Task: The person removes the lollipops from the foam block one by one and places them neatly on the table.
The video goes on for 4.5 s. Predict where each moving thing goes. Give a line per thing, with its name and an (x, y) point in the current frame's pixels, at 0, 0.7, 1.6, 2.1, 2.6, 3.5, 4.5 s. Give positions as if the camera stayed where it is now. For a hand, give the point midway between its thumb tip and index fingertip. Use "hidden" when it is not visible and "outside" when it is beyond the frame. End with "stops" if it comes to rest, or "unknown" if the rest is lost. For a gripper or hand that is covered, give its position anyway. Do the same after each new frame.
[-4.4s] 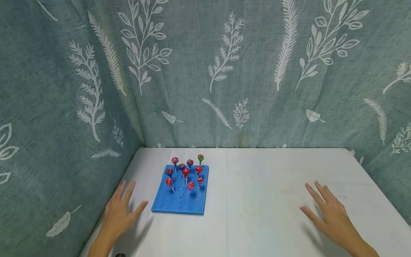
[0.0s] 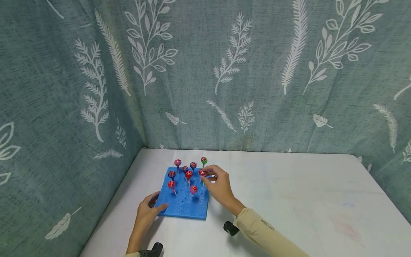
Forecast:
purple lollipop with green stick: (202, 173) (216, 164) (225, 161) (227, 163) (229, 164) (228, 165) hidden
right hand: (196, 173) (210, 163) (218, 160) (221, 162) (222, 164) (221, 164) (214, 157)

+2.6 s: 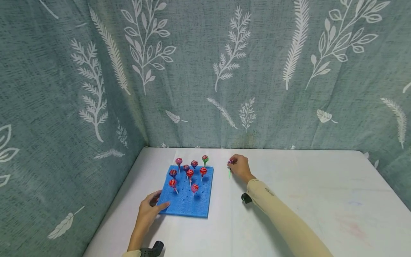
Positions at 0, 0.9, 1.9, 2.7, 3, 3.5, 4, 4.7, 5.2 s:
right hand: (223, 162) (222, 162) (215, 155) (201, 157) (197, 160) (197, 163) (197, 164) (195, 160) (199, 155)

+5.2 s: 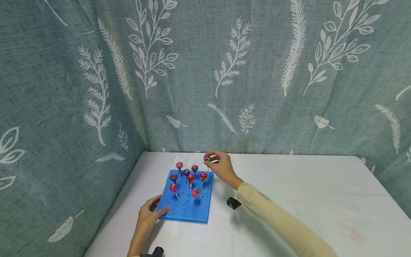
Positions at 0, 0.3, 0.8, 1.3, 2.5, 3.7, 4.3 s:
green lollipop: (207, 158) (210, 157) (216, 157) (222, 157) (235, 161) (239, 167) (240, 168)
right hand: (199, 159) (203, 157) (208, 157) (214, 157) (226, 160) (232, 164) (232, 167)

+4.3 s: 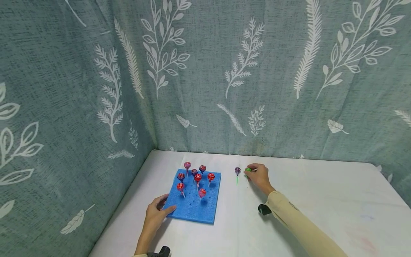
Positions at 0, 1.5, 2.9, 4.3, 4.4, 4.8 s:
right hand: (240, 169) (240, 168) (221, 171) (201, 179) stops

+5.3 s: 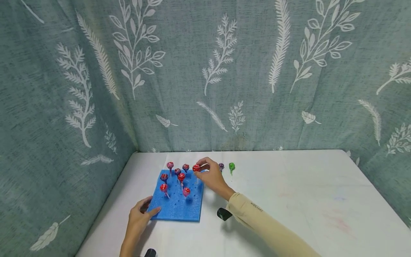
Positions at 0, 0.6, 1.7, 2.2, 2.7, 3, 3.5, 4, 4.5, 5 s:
red lollipop: (196, 168) (207, 161) (230, 158) (237, 158) (241, 162) (242, 165) stops
right hand: (190, 168) (201, 161) (224, 157) (230, 157) (234, 161) (235, 164) (235, 165) (235, 165) (235, 161) (224, 163)

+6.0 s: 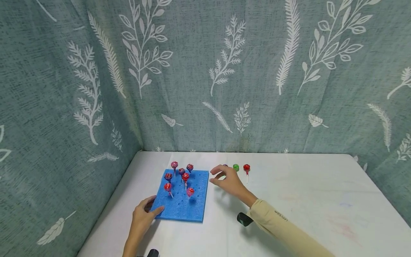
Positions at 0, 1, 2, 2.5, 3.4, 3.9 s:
pink lollipop: (190, 191) (190, 192) (191, 185) (199, 181) (217, 174) (226, 174)
right hand: (205, 176) (183, 192) (184, 184) (191, 181) (209, 175) (218, 173)

